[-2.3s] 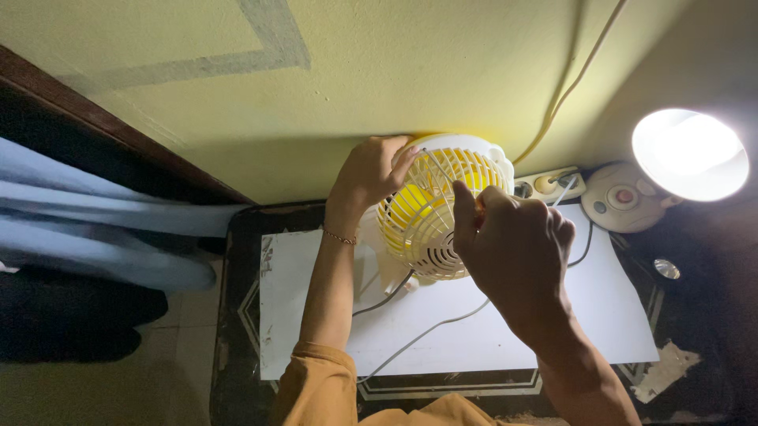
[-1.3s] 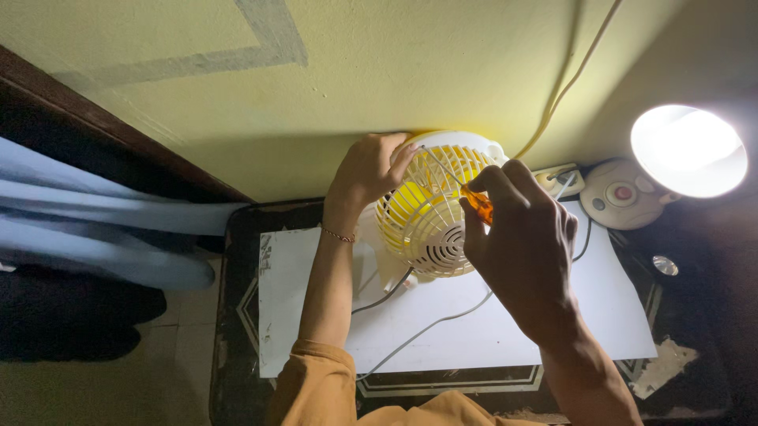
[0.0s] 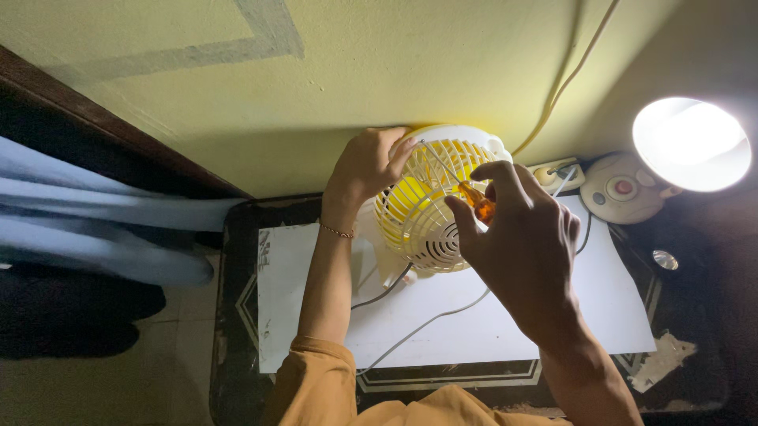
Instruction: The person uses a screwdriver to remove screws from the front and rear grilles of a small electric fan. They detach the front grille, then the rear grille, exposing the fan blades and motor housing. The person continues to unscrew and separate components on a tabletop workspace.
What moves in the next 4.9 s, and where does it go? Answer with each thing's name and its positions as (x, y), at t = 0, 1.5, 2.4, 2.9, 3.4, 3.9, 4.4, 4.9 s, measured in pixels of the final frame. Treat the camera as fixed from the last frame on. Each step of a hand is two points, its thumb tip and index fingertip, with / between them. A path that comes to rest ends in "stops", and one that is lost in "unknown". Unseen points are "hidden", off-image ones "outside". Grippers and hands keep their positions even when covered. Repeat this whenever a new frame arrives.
small yellow and white electric fan: (438, 196) (438, 197) (441, 199) (442, 209) (443, 219) (440, 242) (446, 235) (440, 250)
orange-handled screwdriver: (471, 195) (478, 205) (539, 186) (530, 156) (520, 160) (504, 205) (467, 328) (432, 351)
left hand: (414, 139)/(401, 149) (412, 140)/(403, 149) (410, 141)/(395, 153) (410, 154)/(408, 145) (413, 161)/(414, 145) (348, 188)/(361, 164) (338, 264)/(355, 234) (359, 271)/(368, 253)
right hand: (451, 200)/(477, 186) (466, 193)/(481, 192) (527, 193)/(540, 182) (497, 162)/(493, 137) (499, 174)/(493, 149) (483, 242)/(504, 207) (453, 297)/(458, 270) (432, 325)/(431, 299)

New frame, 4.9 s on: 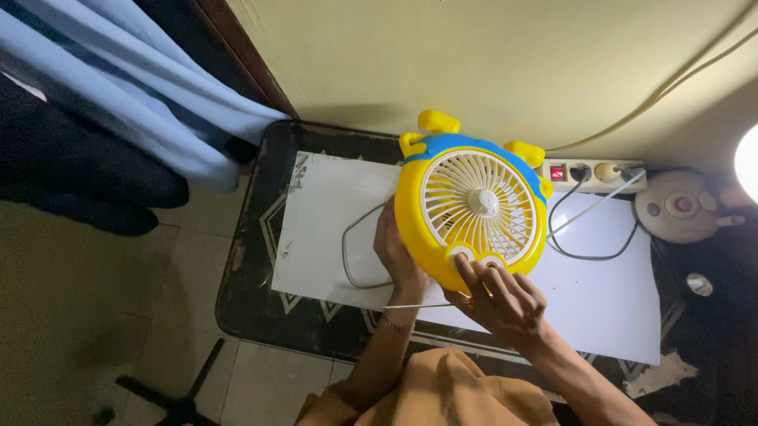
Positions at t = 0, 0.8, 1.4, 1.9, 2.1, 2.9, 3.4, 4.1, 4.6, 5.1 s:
small yellow and white electric fan: (474, 211) (470, 218) (477, 217) (473, 220) (472, 220) (466, 222) (466, 222) (462, 225) (429, 213) (430, 213)
orange-handled screwdriver: (448, 305) (452, 281) (459, 284) (464, 289) (465, 290) (519, 271) (592, 280) (620, 276) (554, 230) (546, 225)
tiny metal screw: hidden hidden hidden hidden hidden (505, 258) (569, 272) hidden hidden hidden
left hand: (391, 208)/(403, 192) (387, 239)/(402, 216) (380, 248)/(392, 244) (383, 234)/(374, 223) (384, 232)/(375, 233) (498, 258)/(491, 248) (568, 283)/(575, 265) (478, 300)/(477, 265) (440, 279)/(412, 229) (447, 271)/(412, 220)
right hand: (453, 281)/(463, 255) (437, 299)/(455, 259) (438, 297)/(458, 261) (441, 300)/(457, 262) (443, 299)/(458, 261) (503, 272)/(516, 255) (569, 278)/(567, 274) (602, 262)/(601, 259) (553, 228)/(557, 229) (542, 225)/(547, 229)

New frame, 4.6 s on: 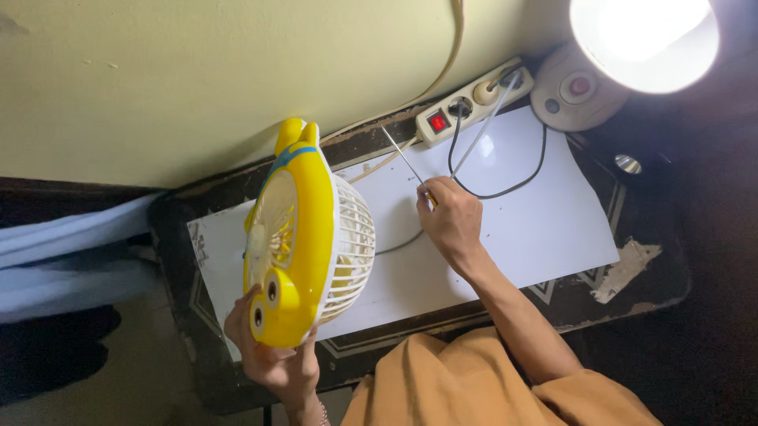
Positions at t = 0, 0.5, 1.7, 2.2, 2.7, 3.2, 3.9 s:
small yellow and white electric fan: (306, 239) (297, 244) (308, 202) (303, 197) (297, 198) (327, 233) (315, 246)
orange-handled screwdriver: (425, 193) (426, 186) (447, 196) (460, 249) (487, 259) stops
left hand: (315, 319)/(256, 293) (299, 322)/(239, 293) (230, 196)/(235, 191) (233, 183)/(218, 162) (235, 179)/(218, 155) (284, 226)/(291, 187) (520, 205)/(525, 173)
right hand: (422, 193)/(424, 191) (417, 190)/(422, 192) (420, 206)/(411, 199) (462, 260)/(457, 254) (502, 181)/(506, 164) (534, 111)/(551, 84) (527, 102)/(539, 77)

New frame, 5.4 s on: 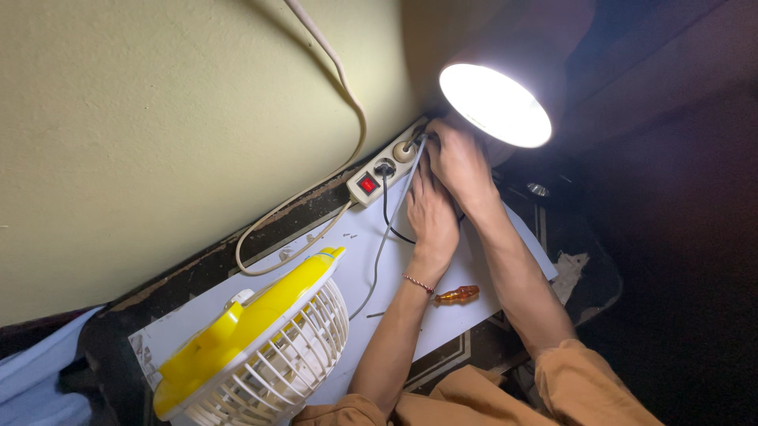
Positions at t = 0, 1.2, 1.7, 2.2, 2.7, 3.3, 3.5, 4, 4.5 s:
small yellow and white electric fan: (255, 346) (255, 346) (255, 346) (260, 336) (208, 305) (194, 309) (196, 308) (210, 300) (187, 318)
fan's grey power cord with plug: (428, 133) (359, 405) (318, 407) (283, 406) stops
left hand: (451, 186)/(430, 153) outside outside outside/(153, 384) (191, 410)/(137, 367) (179, 413)/(115, 389) (183, 416)/(124, 379) (230, 386)/(175, 362) (86, 376)/(83, 343)
right hand: (427, 140)/(429, 129) (351, 414)/(347, 408) (327, 404)/(324, 392) (324, 370)/(316, 260) (273, 338)/(262, 231) (271, 313)/(261, 248) (265, 327)/(257, 240) (236, 324)/(207, 223) (203, 345)/(138, 256)

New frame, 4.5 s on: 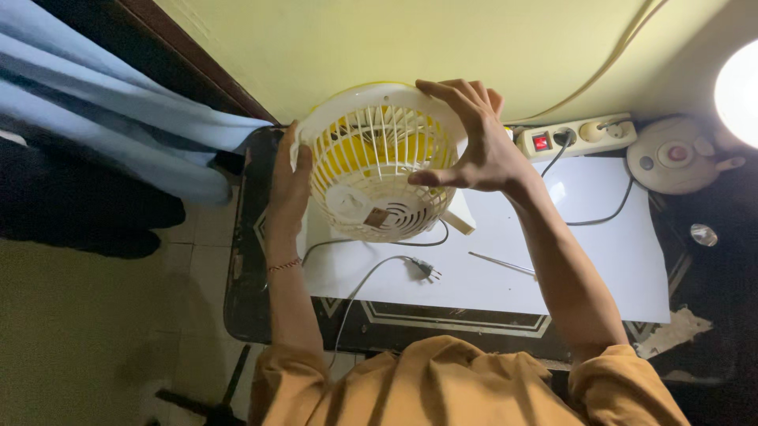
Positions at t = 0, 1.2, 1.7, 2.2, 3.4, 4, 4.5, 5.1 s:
small yellow and white electric fan: (381, 161) (362, 184) (383, 188) (395, 176) (391, 175) stops
orange-handled screwdriver: (521, 270) (534, 279) (566, 285) (510, 220) (396, 168) (384, 169) (410, 182) (384, 183)
left hand: (301, 147)/(300, 126) (311, 132)/(320, 140) (332, 143)/(345, 152) (345, 121)/(353, 119) (348, 118)/(349, 119) stops
right hand: (415, 183)/(422, 82) (530, 290)/(538, 265) (566, 292)/(569, 276) (522, 225)/(528, 213) (394, 174)/(407, 167) (390, 187)/(394, 171) (400, 177)/(431, 199) (378, 185)/(402, 178)

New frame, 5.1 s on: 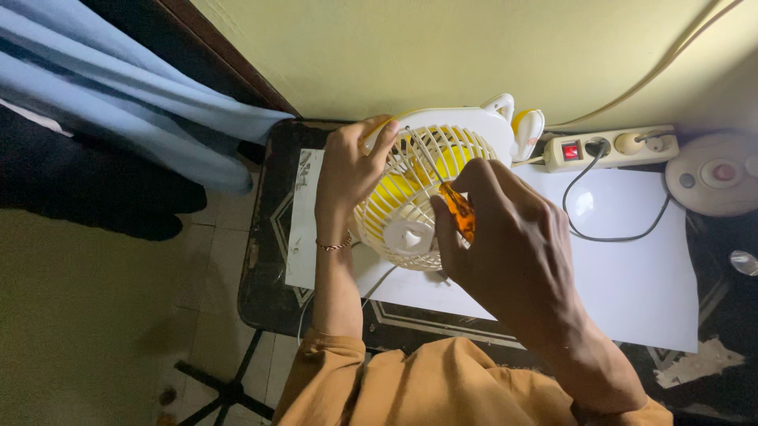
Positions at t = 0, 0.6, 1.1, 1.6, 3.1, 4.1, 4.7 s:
orange-handled screwdriver: (452, 201) (462, 205) (449, 193) (468, 190) (473, 202) (464, 204) (451, 223)
left hand: (396, 121)/(389, 120) (397, 123)/(393, 123) (394, 126)/(392, 126) (403, 126)/(399, 121) (408, 124)/(402, 122) stops
right hand: (436, 199)/(464, 194) (452, 205)/(455, 189) (432, 200)/(463, 201) (451, 192)/(483, 207) (456, 205)/(479, 200) (427, 219)/(481, 195) (436, 219)/(448, 212)

